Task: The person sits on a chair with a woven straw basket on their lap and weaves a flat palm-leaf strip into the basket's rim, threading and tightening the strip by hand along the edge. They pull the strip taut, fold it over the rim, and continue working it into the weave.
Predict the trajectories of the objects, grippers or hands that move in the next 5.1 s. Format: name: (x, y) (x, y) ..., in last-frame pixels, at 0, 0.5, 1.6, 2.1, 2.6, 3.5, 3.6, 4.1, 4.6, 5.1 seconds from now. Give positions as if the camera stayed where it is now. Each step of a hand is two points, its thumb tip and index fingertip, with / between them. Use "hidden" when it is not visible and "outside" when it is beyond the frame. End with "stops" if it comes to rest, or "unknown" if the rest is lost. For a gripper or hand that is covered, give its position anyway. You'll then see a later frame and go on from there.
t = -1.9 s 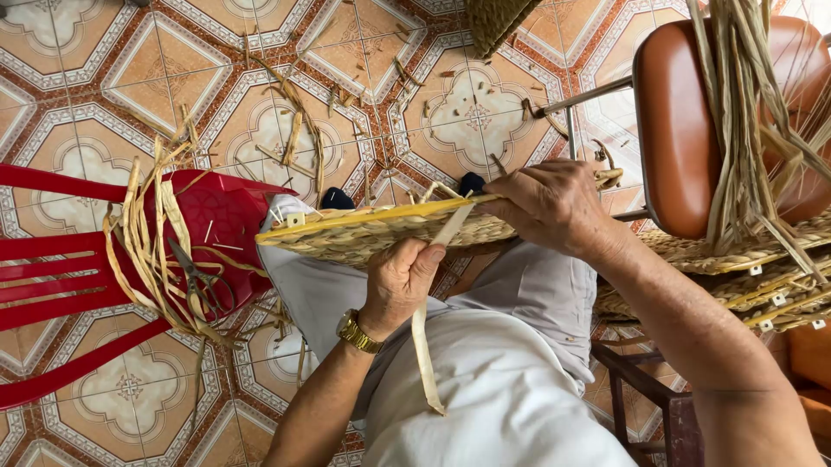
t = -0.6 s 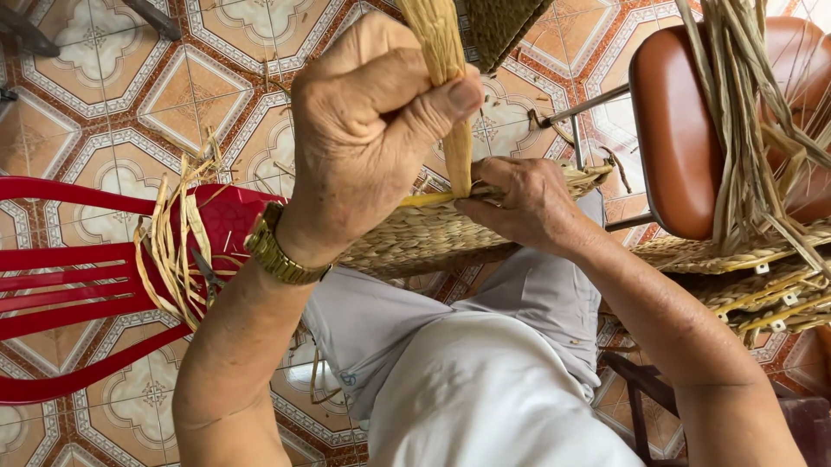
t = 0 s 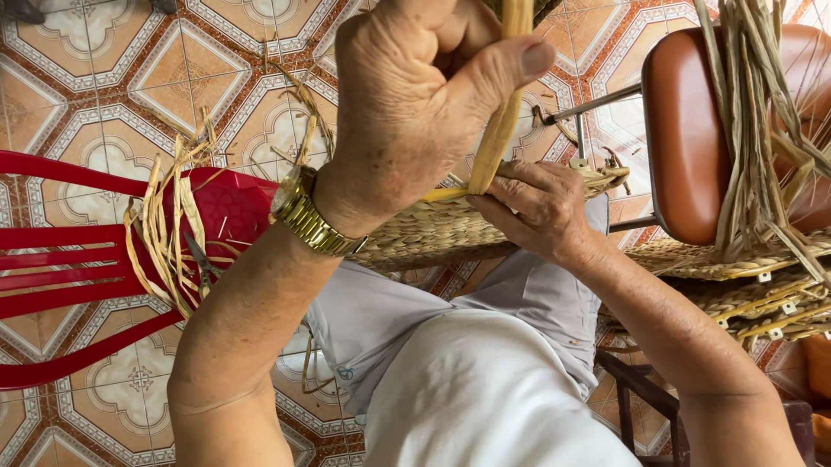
woven straw basket panel with yellow rim: (444, 226) (452, 241) (433, 226) (432, 223) (437, 226) (437, 222) (438, 222) (466, 226) (431, 222) (429, 215)
flat palm-leaf strip: (504, 110) (585, 49) (457, 97) (461, 99) (475, 140) (465, 116) (469, 115) (462, 114) (436, 242) (435, 250)
left hand: (542, 45)/(488, 57) (568, 115)/outside (460, 43)/(451, 31) (443, 107)/(427, 113) (458, 125)/(441, 119) (452, 119)/(451, 128) (454, 139)/(447, 144) (454, 209)/(458, 207) (425, 324)/(421, 325) (414, 263)/(403, 237)
right hand: (473, 200)/(477, 182) (491, 211)/(509, 208) (466, 209)/(461, 184) (459, 200)/(461, 182) (454, 204)/(463, 183) (463, 201)/(457, 171) (464, 199)/(457, 175) (474, 192)/(454, 174) (471, 183)/(468, 177) (471, 203)/(476, 167)

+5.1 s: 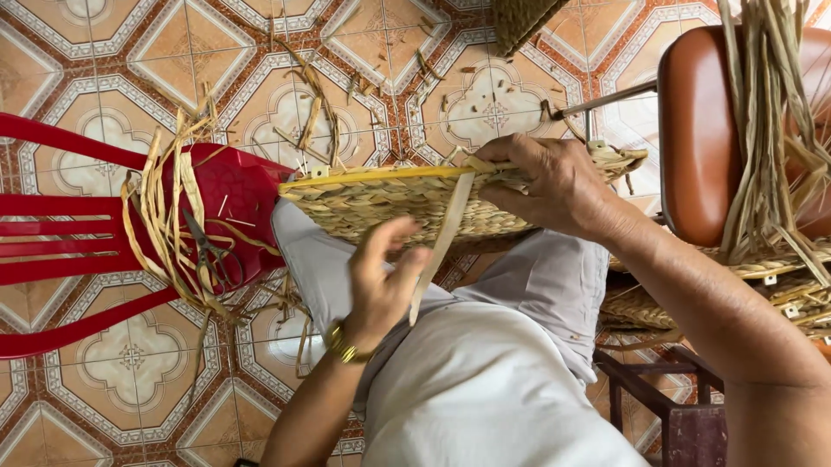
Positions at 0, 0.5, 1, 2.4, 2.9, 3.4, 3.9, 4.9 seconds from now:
woven straw basket panel with yellow rim: (441, 201) (453, 214) (450, 210) (445, 207) stops
flat palm-leaf strip: (445, 236) (443, 210) (444, 212) (445, 62) (437, 56) (417, 87) (431, 66) (471, 56)
left hand: (424, 248)/(413, 222) (426, 229)/(431, 232) (423, 233)/(425, 239) (435, 57)/(432, 61) (433, 75)/(421, 32) (381, 32)/(397, 29) (460, 113)/(442, 114) outside
right hand: (485, 191)/(491, 154) (479, 198)/(476, 173) (482, 188)/(487, 179) (463, 182)/(469, 161) (449, 178)/(467, 168) (451, 185)/(467, 167) (452, 164)/(460, 157) (452, 189)/(453, 169)

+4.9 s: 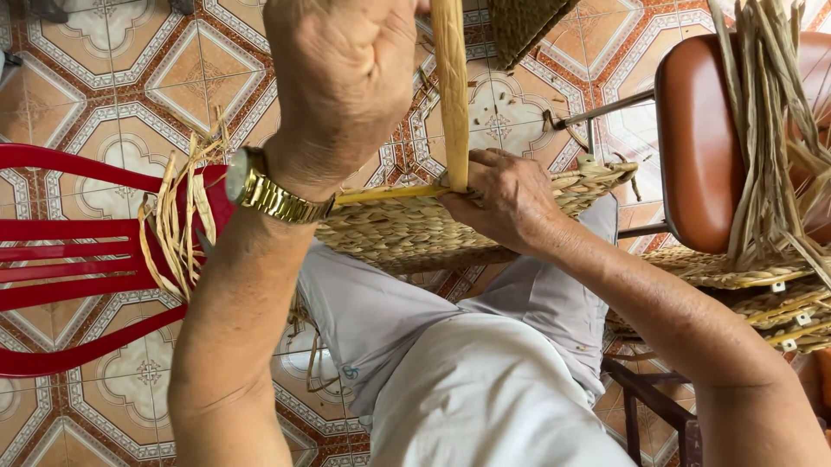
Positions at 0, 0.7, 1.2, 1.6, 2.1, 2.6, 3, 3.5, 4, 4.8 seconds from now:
woven straw basket panel with yellow rim: (438, 226) (436, 225) (438, 226) (438, 226) (445, 228) (462, 228) (467, 227) (476, 229) (467, 231) (465, 226)
flat palm-leaf strip: (452, 84) (459, 116) (469, 117) (458, 117) (461, 132) (451, 130) (455, 181) (451, 195) (477, 203) (496, 199)
left hand: outside/(424, 3) (455, 99)/(450, 105) (457, 125)/(463, 123) (458, 137)/(465, 142) (453, 160)/(451, 146) (443, 211)/(441, 199) (443, 204)/(441, 199) (452, 206)/(438, 210) (452, 208)/(442, 193) (451, 194)/(453, 209)
right hand: (447, 203)/(448, 184) (454, 200)/(462, 180) (455, 200)/(468, 170) (455, 200)/(468, 161) (455, 204)/(458, 182) (456, 206)/(453, 185) (458, 202)/(450, 174) (467, 202)/(453, 175) (472, 183)/(453, 174) (467, 187)/(451, 181)

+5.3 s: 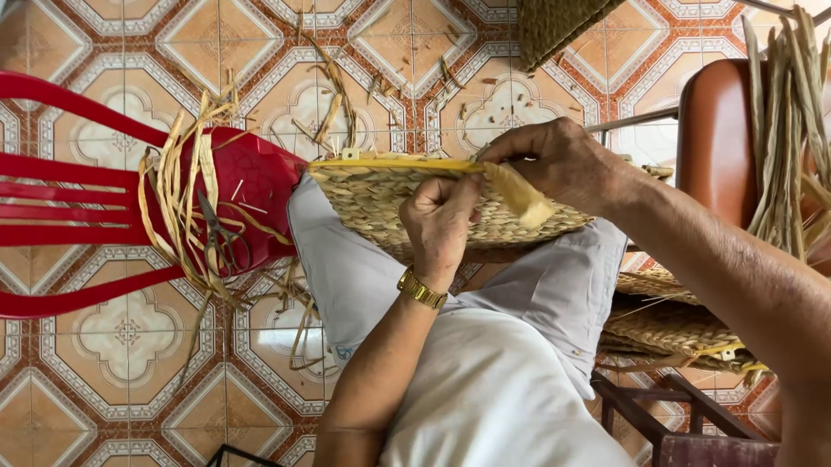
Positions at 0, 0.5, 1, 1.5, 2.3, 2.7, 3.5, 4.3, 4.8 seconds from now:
flat palm-leaf strip: (517, 193) (512, 185) (504, 186) (505, 208) (515, 172) (519, 151) (509, 184) (514, 190) (465, 192)
left hand: (474, 177)/(471, 200) (473, 178)/(469, 197) (467, 184)/(471, 200) (478, 179)/(470, 178) (473, 184)/(474, 187) (472, 188)/(466, 179) (469, 189)/(474, 193) (481, 181)/(472, 185) (439, 251)/(437, 257)
right hand: (497, 174)/(482, 164) (494, 165)/(481, 162) (495, 166)/(480, 167) (497, 176)/(473, 166) (491, 186)/(478, 158) (512, 176)/(498, 152) (489, 192)/(473, 161) (493, 181)/(474, 163) (491, 180)/(483, 160)

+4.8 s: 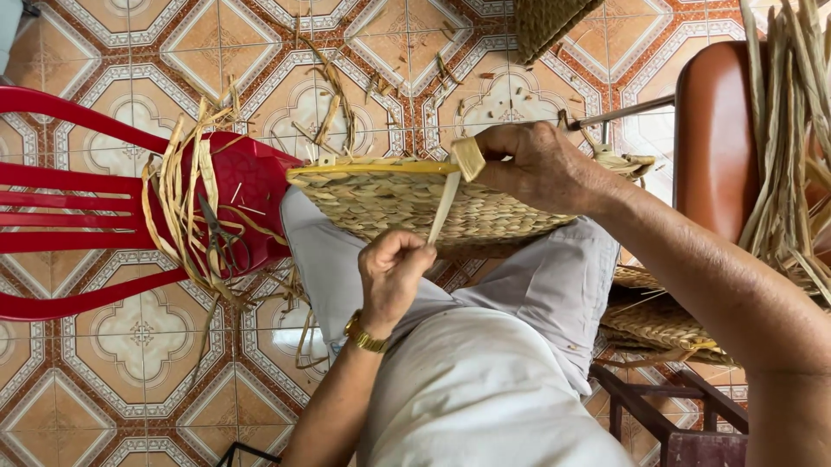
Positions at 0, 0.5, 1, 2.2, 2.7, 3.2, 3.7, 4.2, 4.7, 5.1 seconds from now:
woven straw basket panel with yellow rim: (461, 202) (454, 208) (458, 215) (448, 208) (449, 203) (454, 206) (449, 200) (450, 201) (441, 203) (438, 203)
flat palm-leaf strip: (452, 188) (431, 240) (450, 211) (430, 212) (427, 212) (428, 212) (427, 201) (422, 202) (419, 207) (423, 219)
left hand: (427, 248)/(425, 253) (382, 336)/(380, 305) (446, 226)/(449, 238) (416, 226)/(404, 246) (410, 228)/(401, 246) (411, 229)/(397, 248) (415, 216)/(396, 227) (407, 221)/(387, 239) (404, 227)/(389, 244) (408, 255)/(398, 273)
right hand: (473, 175)/(466, 155) (471, 196)/(468, 135) (468, 206)/(472, 150) (540, 199)/(566, 187) (516, 190)/(513, 175) (525, 192)/(510, 183) (504, 180)/(515, 162) (540, 175)/(548, 159) (526, 177)/(526, 165) (472, 188)/(473, 138)

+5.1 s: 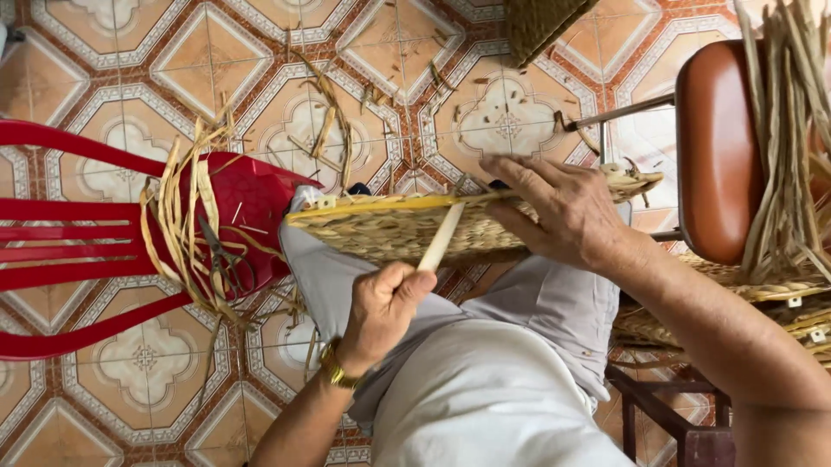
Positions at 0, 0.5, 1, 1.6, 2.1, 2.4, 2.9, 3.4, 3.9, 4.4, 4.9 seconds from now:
woven straw basket panel with yellow rim: (457, 226) (459, 228) (482, 230) (457, 228) (448, 234) (451, 233) (450, 233) (452, 235) (458, 235) stops
flat palm-leaf strip: (440, 240) (347, 269) (534, 299) (446, 117) (431, 103) (428, 113) (427, 130) (427, 124) (476, 93) (425, 115) (435, 111)
left hand: (428, 277)/(417, 295) (221, 336)/(256, 374) (432, 178)/(465, 175) (438, 73)/(445, 68) (396, 26)/(405, 16) (385, 27)/(386, 10) (366, 77)/(372, 82) (377, 70)/(370, 76) (389, 126)/(393, 118) (390, 25)/(385, 24) (395, 63)/(399, 71)
right hand: (490, 209)/(490, 160) (456, 215)/(447, 188) (461, 197)/(451, 188) (450, 222)/(459, 200) (446, 221)/(466, 196) (447, 219)/(470, 199) (448, 223)/(465, 197) (453, 225)/(470, 199) (449, 223)/(462, 204) (455, 226)/(477, 202) (451, 218)/(464, 200)

